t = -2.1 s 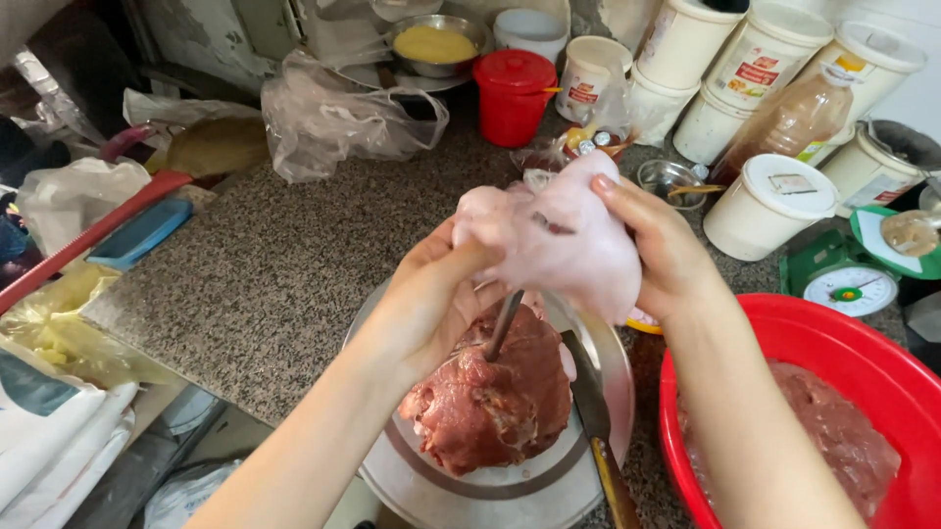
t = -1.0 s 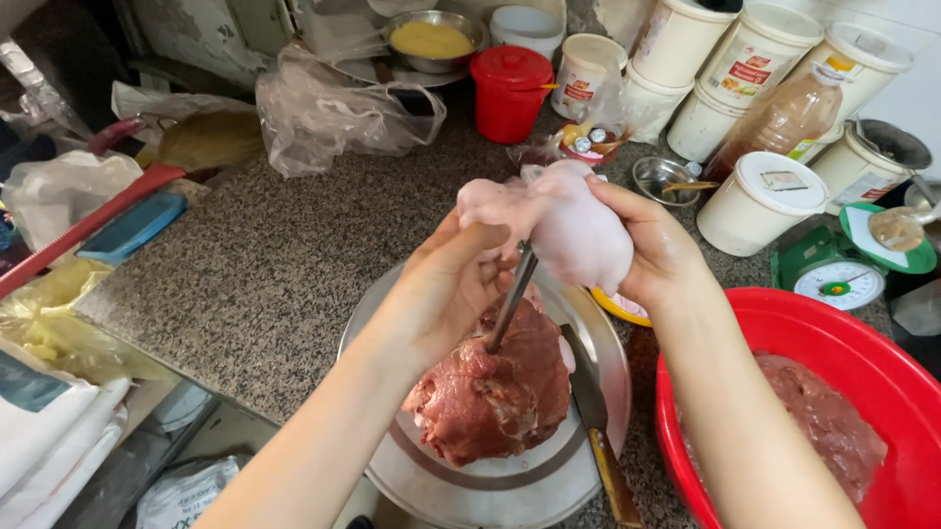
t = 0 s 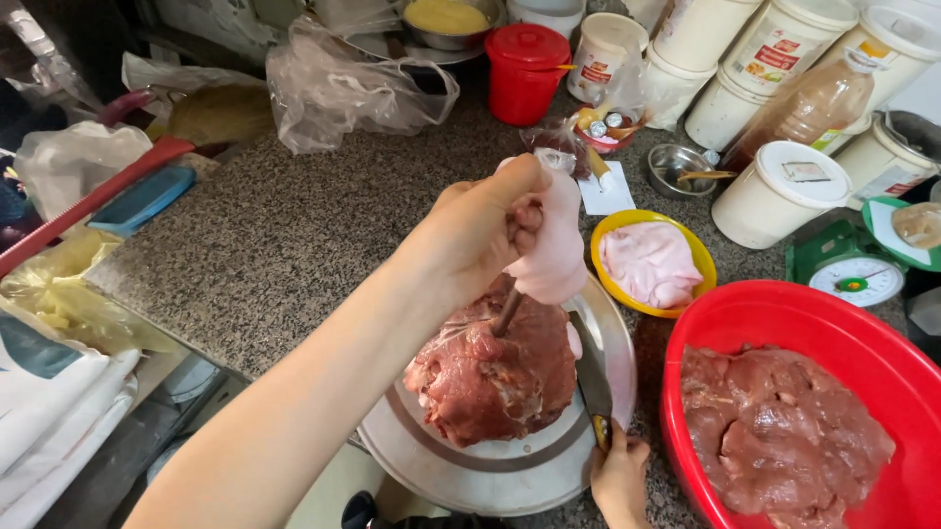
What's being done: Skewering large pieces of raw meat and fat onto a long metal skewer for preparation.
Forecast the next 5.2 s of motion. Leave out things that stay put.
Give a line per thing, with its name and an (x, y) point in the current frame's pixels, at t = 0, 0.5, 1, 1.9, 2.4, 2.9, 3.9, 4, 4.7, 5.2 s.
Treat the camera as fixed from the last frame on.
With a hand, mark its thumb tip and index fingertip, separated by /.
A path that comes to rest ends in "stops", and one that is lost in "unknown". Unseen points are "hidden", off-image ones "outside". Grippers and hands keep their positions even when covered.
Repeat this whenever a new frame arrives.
smooth pale slab of pork fat: (553, 235) (549, 236) (536, 232) (520, 300) (531, 301) (539, 315) (500, 296) (505, 298) (505, 306) (522, 304)
long knife with wooden handle: (595, 400) (617, 308) (597, 277) (600, 389) (601, 420) stops
left hand: (543, 183)/(531, 194) (539, 204)/(519, 217) (535, 199)/(536, 191) (525, 252)/(524, 256) (516, 267)/(510, 280) (491, 291)/(501, 324) (454, 316)/(448, 321) (473, 307)/(455, 315) (457, 333)/(441, 342) (483, 314)/(480, 280)
right hand: (597, 449)/(616, 420) (623, 458)/(640, 400) (594, 427)/(618, 365) (603, 455)/(619, 420) (563, 302)/(511, 305) (566, 291)/(562, 298) (560, 288)/(562, 302) (565, 279)/(564, 293) (587, 304)/(584, 293) (576, 300)/(571, 285)

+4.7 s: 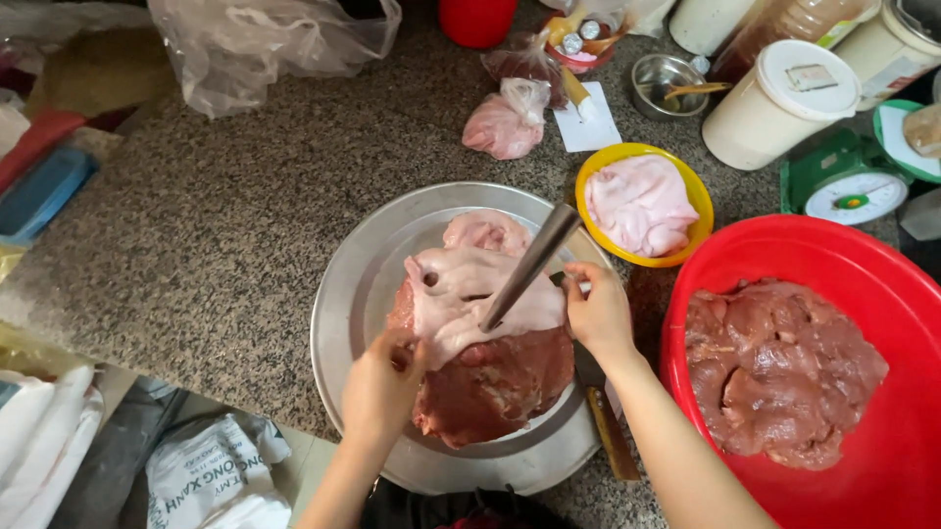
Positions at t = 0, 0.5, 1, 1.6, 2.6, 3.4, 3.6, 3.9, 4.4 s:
smooth pale slab of pork fat: (478, 298) (497, 293) (468, 291) stops
ragged pink sheet of pork fat: (485, 232) (485, 232) (490, 241) (520, 211) (651, 420) (508, 397) (481, 390) (452, 346) (452, 279)
left hand: (425, 342)/(409, 353) (452, 317)/(445, 273) (342, 406)/(338, 380) (393, 436)/(403, 409) (569, 476)/(588, 414) (393, 419)/(380, 418) (366, 393)/(426, 405) (340, 291)/(343, 325) (299, 244)/(365, 138)
right hand: (570, 279)/(567, 265) (558, 277)/(551, 257) (520, 228)/(529, 248) (540, 176)/(531, 174) (721, 426)/(718, 427) (561, 526)/(563, 453) (548, 504)/(551, 430) (594, 441)/(570, 452) (668, 334)/(618, 390)

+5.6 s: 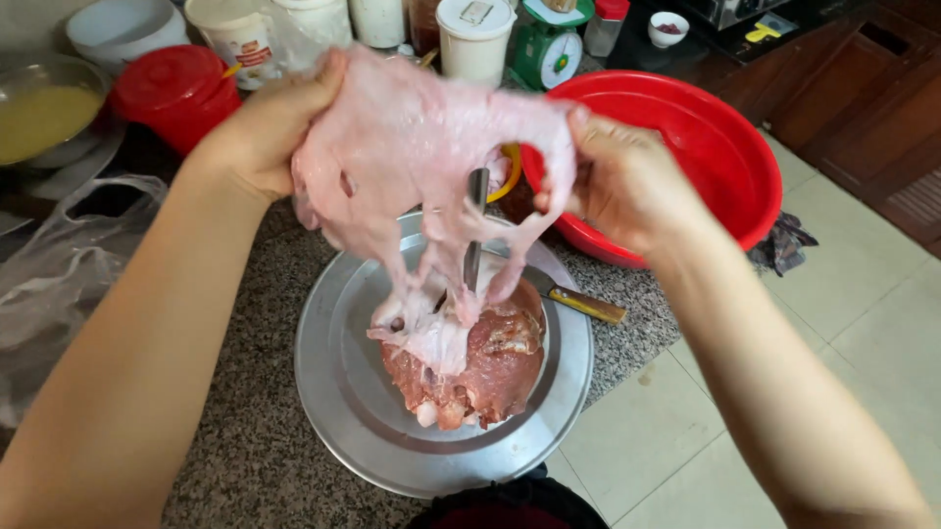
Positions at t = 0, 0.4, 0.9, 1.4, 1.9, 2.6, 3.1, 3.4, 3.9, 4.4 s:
ragged pink sheet of pork fat: (419, 162) (412, 239) (455, 305) (445, 302) (430, 296) (400, 357) (413, 371) (416, 369) (453, 353) (453, 353)
long knife with wooden handle: (551, 289) (551, 289) (551, 289) (551, 289) (545, 271) (561, 320) (453, 431) (371, 396) (456, 462) (607, 468)
small pink scrap of fat: hidden hidden hidden hidden hidden hidden hidden hidden (263, 468) (311, 342)
left hand: (345, 60)/(370, 87) (363, 147)/(384, 163) (442, 241)/(440, 255) (440, 219)/(441, 241) (414, 200)/(404, 240) (355, 340)/(364, 369) (351, 442)/(362, 436) (345, 453)/(347, 474) (275, 447)/(278, 473) (314, 332)/(315, 335)
right hand: (573, 118)/(538, 122) (557, 218)/(524, 227) (554, 277)/(541, 284) (546, 283)/(546, 275) (572, 305)/(569, 283) (584, 382)/(596, 359) (534, 527)/(522, 480) (448, 473)/(429, 422) outside/(514, 495) outside/(654, 512)

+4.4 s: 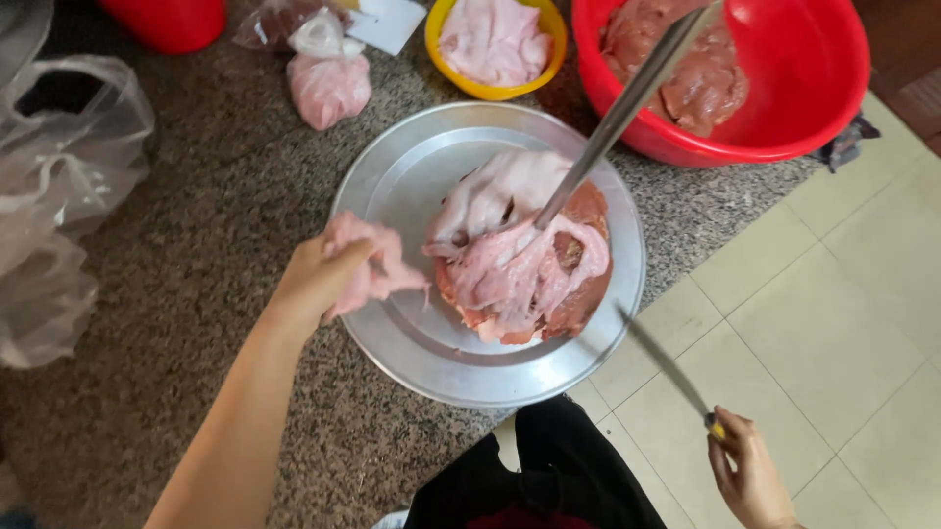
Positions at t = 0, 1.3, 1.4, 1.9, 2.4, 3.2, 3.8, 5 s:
ragged pink sheet of pork fat: (522, 267) (552, 259) (559, 263) (597, 247) (566, 254) (574, 244) (564, 230) (582, 236)
long knife with wooden handle: (673, 375) (663, 202) stops
small pink scrap of fat: (370, 264) (456, 224) stops
left hand: (376, 253)/(371, 256) (550, 273)/(528, 271) (545, 274)/(526, 279) (604, 240)/(606, 267) (568, 312)/(565, 313) (599, 308)/(589, 314) (616, 258)/(587, 261) (603, 267)/(601, 280)
right hand: (712, 447)/(716, 411) (601, 253)/(605, 248) (620, 242)/(618, 242) (629, 183)/(609, 199) (573, 162)/(560, 137) (620, 175)/(608, 177) (620, 199)/(610, 187) (641, 236)/(638, 232)

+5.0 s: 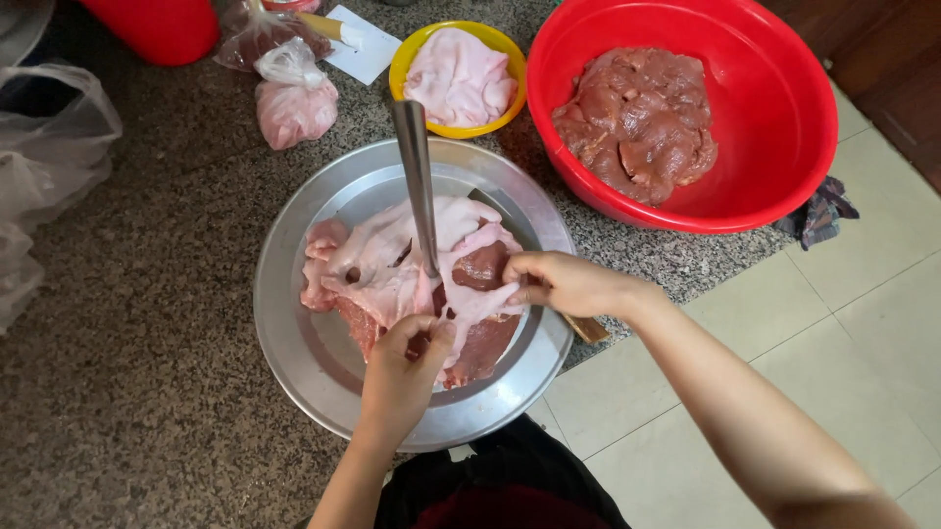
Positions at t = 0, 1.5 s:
ragged pink sheet of pork fat: (463, 291) (452, 309)
left hand: (449, 330)/(452, 342) (414, 348)/(410, 336)
right hand: (508, 301)/(509, 296) (495, 246)/(483, 225)

